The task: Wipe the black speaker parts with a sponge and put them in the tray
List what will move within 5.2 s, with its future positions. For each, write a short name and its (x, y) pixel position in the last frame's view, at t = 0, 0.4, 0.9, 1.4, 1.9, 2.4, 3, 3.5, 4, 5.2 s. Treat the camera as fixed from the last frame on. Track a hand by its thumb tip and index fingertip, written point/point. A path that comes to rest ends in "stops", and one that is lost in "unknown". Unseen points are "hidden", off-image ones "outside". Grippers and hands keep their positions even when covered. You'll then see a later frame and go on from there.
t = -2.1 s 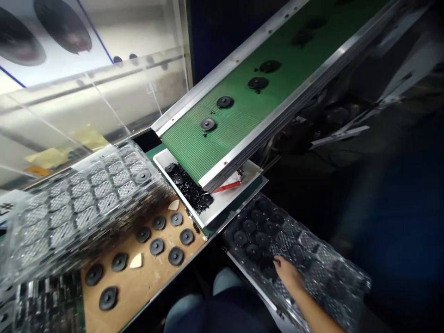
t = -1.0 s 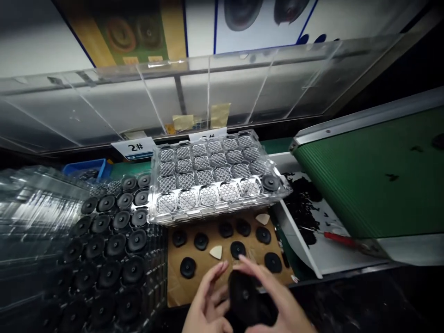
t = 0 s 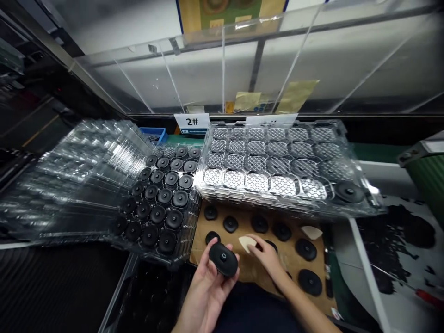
black speaker part: (223, 259) (250, 278) (263, 287) (266, 310) (257, 271) (254, 280) (255, 303) (256, 313) hidden (258, 302)
cream wedge sponge: (247, 243) (263, 281) (317, 312) (319, 288) (321, 270) (291, 328) (305, 297) (300, 291) (293, 282) (311, 320)
left hand: (211, 258)/(216, 241) (262, 292)/(256, 257) (310, 332)/(280, 265) (321, 326)/(306, 282) (284, 292)/(271, 254) (298, 322)/(280, 266) outside/(276, 278) (282, 298)/(305, 312) unknown
right hand: (245, 240)/(245, 237) (297, 302)/(275, 279) (336, 324)/(309, 301) (327, 312)/(292, 297) (327, 275)/(306, 254) outside/(298, 326) (320, 286)/(300, 268) outside/(301, 323) (327, 315)/(296, 303) outside/(315, 328)

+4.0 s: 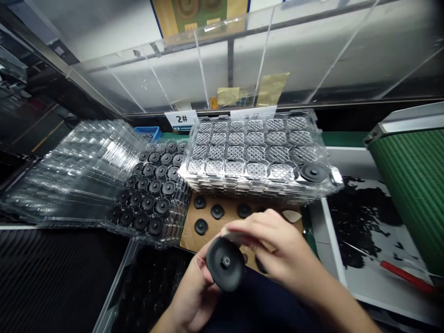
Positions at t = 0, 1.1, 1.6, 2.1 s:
black speaker part: hidden (223, 267) (221, 271) (203, 268)
cream wedge sponge: (234, 235) (242, 260) (219, 238) hidden
right hand: (241, 245)/(224, 241) (253, 267)/(232, 254) (236, 237)/(220, 233) (222, 242)/(221, 234)

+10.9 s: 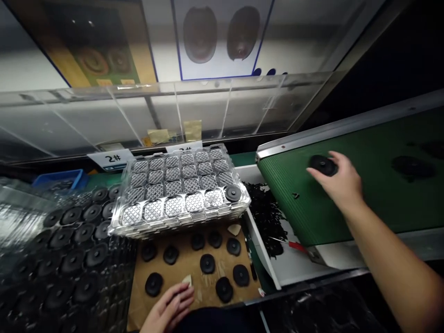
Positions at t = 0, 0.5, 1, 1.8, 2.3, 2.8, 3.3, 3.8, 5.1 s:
black speaker part: (323, 166) (212, 299) (196, 327) outside (154, 321) outside outside outside outside
cream wedge sponge: (187, 281) (187, 281) (187, 281) (181, 294) outside (176, 323) outside (196, 279) outside
left hand: (178, 284)/(191, 278) (201, 264)/(225, 257) (180, 287)/(202, 278) outside/(126, 320) outside/(153, 298) outside/(159, 302) outside/(158, 316) outside/(151, 307) outside/(151, 329)
right hand: (308, 169)/(322, 154) (222, 324)/(235, 264) outside/(198, 293) (177, 297)/(176, 291) outside (174, 330)/(159, 324) outside (187, 297)/(182, 273) outside

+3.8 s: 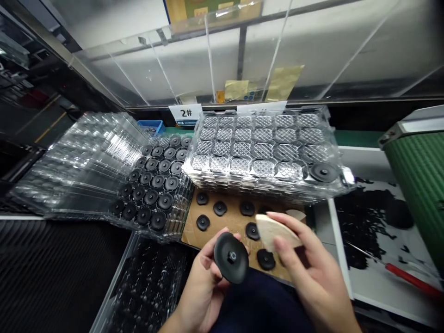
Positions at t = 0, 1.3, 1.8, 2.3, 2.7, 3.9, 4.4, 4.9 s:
black speaker part: (231, 258) (238, 284) (236, 285) (233, 286) (225, 268) hidden (222, 300) (217, 271)
cream wedge sponge: (275, 233) (247, 267) (259, 266) (269, 265) (275, 265) (219, 316) (266, 265) (209, 306)
left hand: (228, 263)/(226, 232) (230, 273)/(233, 246) unknown
right hand: (268, 242)/(262, 221) (275, 273)/(251, 253) (240, 309)/(230, 294) (254, 278)/(225, 265) (278, 259)/(265, 247) outside/(214, 321) (266, 260)/(254, 250) (234, 305)/(214, 290)

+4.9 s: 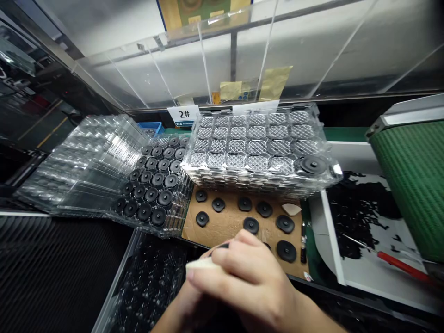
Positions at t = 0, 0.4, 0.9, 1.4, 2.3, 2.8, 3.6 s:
black speaker part: (211, 248) (209, 237) (221, 240) (215, 239) (205, 235) (206, 240) (236, 273)
cream wedge sponge: (201, 266) (246, 261) (225, 244) (226, 243) (226, 242) (224, 233) (230, 238)
left hand: (212, 249)/(231, 251) (195, 235)/(204, 218) (216, 240)/(221, 226) (208, 232)/(212, 219) (196, 237)/(202, 216) (201, 250)/(191, 216) (252, 303)/(217, 218)
right hand: (222, 265)/(206, 257) (250, 251)/(243, 249) (226, 243)/(211, 239) (240, 237)/(221, 232) (228, 229)/(219, 226) (224, 229)/(224, 224) (246, 280)/(239, 270)

